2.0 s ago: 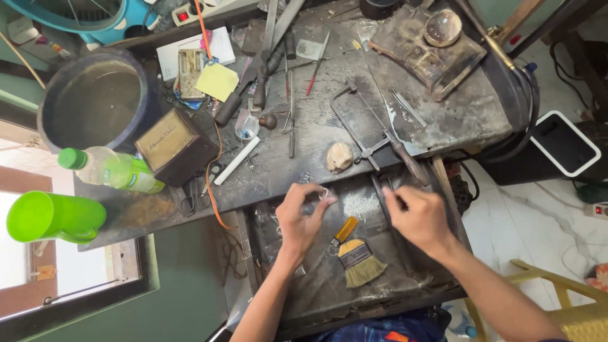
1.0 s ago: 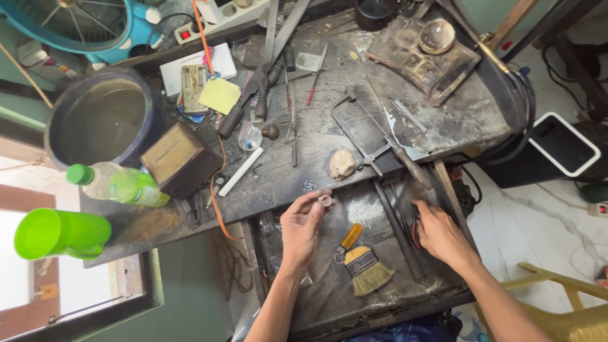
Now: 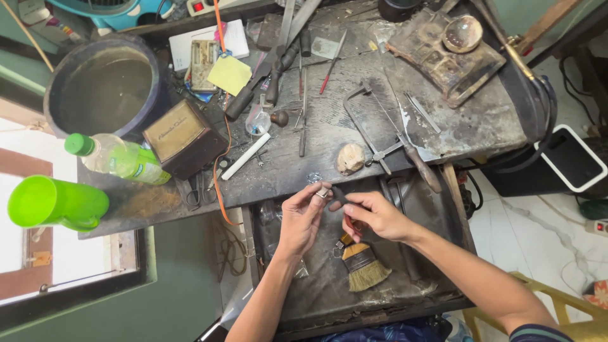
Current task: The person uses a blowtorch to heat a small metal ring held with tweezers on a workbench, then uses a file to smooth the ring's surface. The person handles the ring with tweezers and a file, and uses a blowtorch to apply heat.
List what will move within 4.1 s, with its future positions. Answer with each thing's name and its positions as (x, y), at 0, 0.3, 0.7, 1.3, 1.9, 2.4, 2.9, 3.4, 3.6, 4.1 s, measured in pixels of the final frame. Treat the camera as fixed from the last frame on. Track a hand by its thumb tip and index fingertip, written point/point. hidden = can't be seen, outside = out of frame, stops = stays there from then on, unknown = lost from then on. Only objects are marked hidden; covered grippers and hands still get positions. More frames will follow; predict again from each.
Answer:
small silver ring: (323, 192) (327, 198) (338, 203) (345, 211) (346, 211) (350, 213) (344, 210) (341, 201) (338, 200) (332, 197)
red-handled pliers: (348, 209) (354, 215) (357, 217) (358, 222) (360, 223) (364, 220) (362, 215) (363, 212) (363, 210) (368, 205)
left hand: (321, 197)/(321, 181) (332, 203)/(319, 177) (342, 210)/(332, 182) (354, 220)/(357, 199) (354, 221)/(357, 205) (357, 223)/(351, 204) (353, 218)/(341, 207) (342, 206)/(341, 191) (338, 204)/(342, 188) (325, 198)/(331, 184)
right hand: (344, 205)/(343, 219) (349, 214)/(349, 229) (347, 218)/(347, 232) (350, 222)/(355, 237) (347, 226)/(352, 240) (349, 215)/(353, 225) (352, 215)/(359, 226) (348, 212)/(353, 226) (351, 211)/(355, 223) (356, 202)/(350, 208)

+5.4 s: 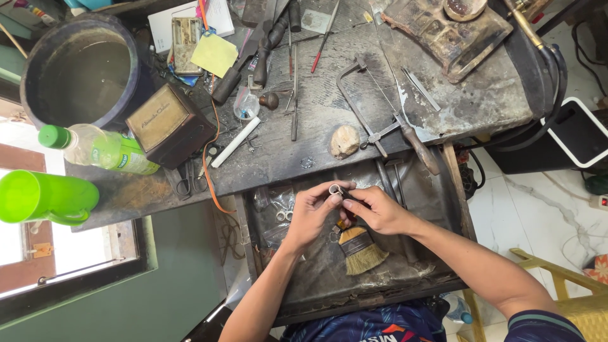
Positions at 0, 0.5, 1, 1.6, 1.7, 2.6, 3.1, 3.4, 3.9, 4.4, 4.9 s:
small silver ring: (335, 190) (330, 189) (329, 190) (330, 180) (326, 178) (329, 186) (326, 185) (325, 181) (328, 177) (328, 175) (336, 177)
red-handled pliers: (353, 201) hidden hidden (350, 192) (349, 192) (350, 197) (349, 196) (347, 194) (351, 192) (354, 191) (358, 189)
left hand: (343, 196)/(349, 182) (346, 191)/(345, 183) (346, 192)/(344, 185) (333, 183)/(333, 168) (330, 182)/(326, 168) (344, 191)/(343, 176) (343, 185)/(342, 180) (344, 183)/(340, 173) (344, 179)/(342, 170) (343, 177)/(341, 171) (335, 179)/(345, 167)
right hand: (340, 202)/(348, 219) (343, 201)/(347, 212) (342, 199)/(343, 212) (343, 194)/(352, 206) (341, 196)/(346, 209) (340, 197)/(345, 210) (341, 197)/(345, 207) (342, 194)/(345, 203) (346, 189)/(347, 198) (344, 191)/(346, 201) (348, 190)/(351, 205)

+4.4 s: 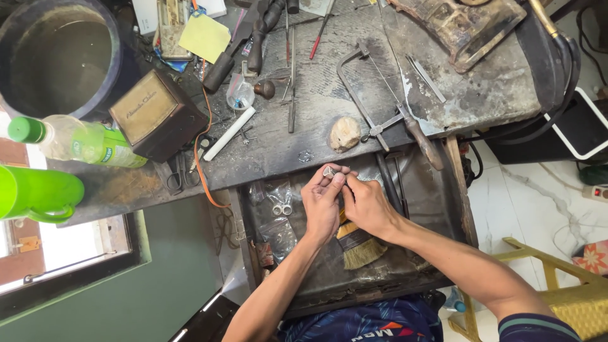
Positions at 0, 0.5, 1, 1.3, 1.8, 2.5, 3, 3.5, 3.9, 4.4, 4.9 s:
red-handled pliers: (358, 191) (364, 188) (366, 187) (362, 188) (359, 190) (411, 180) (421, 192) stops
long tapered steel ring mandrel: (395, 202) (395, 202) (395, 202) (395, 202) (395, 202) (395, 202) (395, 202) (395, 202) (396, 202) (401, 217) (382, 236)
jeweler's saw with wooden handle: (385, 111) (385, 111) (385, 111) (385, 111) (385, 111) (385, 111) (390, 109) (406, 104) stops
left hand: (343, 174)/(341, 167) (336, 177)/(345, 164) (335, 178)/(345, 168) (336, 179)/(345, 169) (337, 177)/(339, 164) (316, 175)/(333, 166) (320, 178)/(333, 168) (317, 178)/(322, 166) (313, 176)/(321, 165) (312, 176)/(317, 165) (332, 187)/(330, 165)
right hand: (344, 188)/(346, 199) (348, 188)/(351, 203) (347, 188)/(351, 199) (347, 188)/(349, 200) (347, 188)/(349, 200) (410, 192)/(420, 179) (424, 181)/(433, 179) (433, 170)/(440, 171) (393, 215)/(406, 212) (423, 261)/(417, 259) (408, 281)/(404, 284)

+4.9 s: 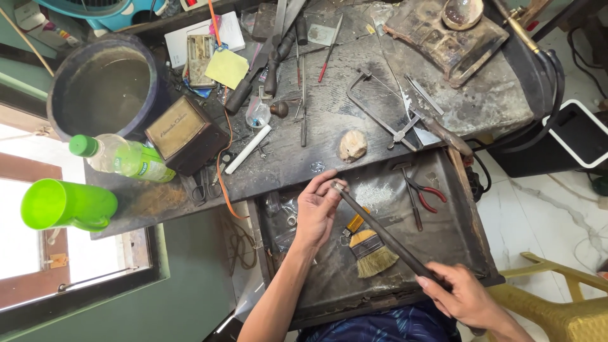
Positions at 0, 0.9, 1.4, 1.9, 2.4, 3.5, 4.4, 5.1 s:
small silver ring: (337, 187) (335, 198) (342, 200) (345, 207) (344, 207) (343, 207) (344, 213) (334, 206)
long tapered steel ring mandrel: (390, 239) (352, 240) (353, 245) (352, 244) (351, 247) (350, 246) (349, 256) (348, 235)
slim metal hammer: (413, 202) (413, 202) (411, 186) (387, 223) (386, 222) (431, 245) (406, 237) (381, 245)
left hand: (341, 191)/(338, 172) (323, 198)/(344, 197) (331, 199)/(353, 197) (336, 202)/(355, 209) (335, 204)/(351, 217) (337, 207)/(356, 213) (337, 205)/(353, 215) (325, 204)/(344, 204)
right hand: (418, 282)/(414, 286) (390, 227)/(388, 234) (416, 205)/(415, 197) (399, 230)/(398, 225) (400, 233)/(403, 229) (400, 237)/(404, 236) (416, 238)/(421, 226) (361, 272)/(374, 272)

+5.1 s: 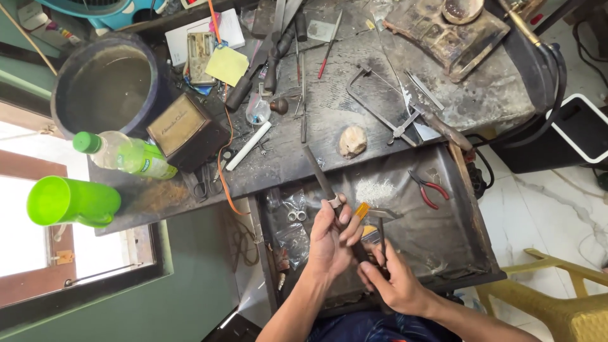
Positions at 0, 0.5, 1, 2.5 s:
small silver ring: (335, 201) (273, 167) (338, 201) (334, 198)
slim metal hammer: (383, 240) (392, 240) (389, 228) (396, 220)
left hand: (327, 200)/(345, 200) (274, 170)/(272, 158) (339, 207)/(338, 185) (325, 196)/(343, 200)
right hand: (363, 267)/(377, 267) (377, 262)/(398, 267) (373, 252)/(391, 255) (397, 223)/(398, 223)

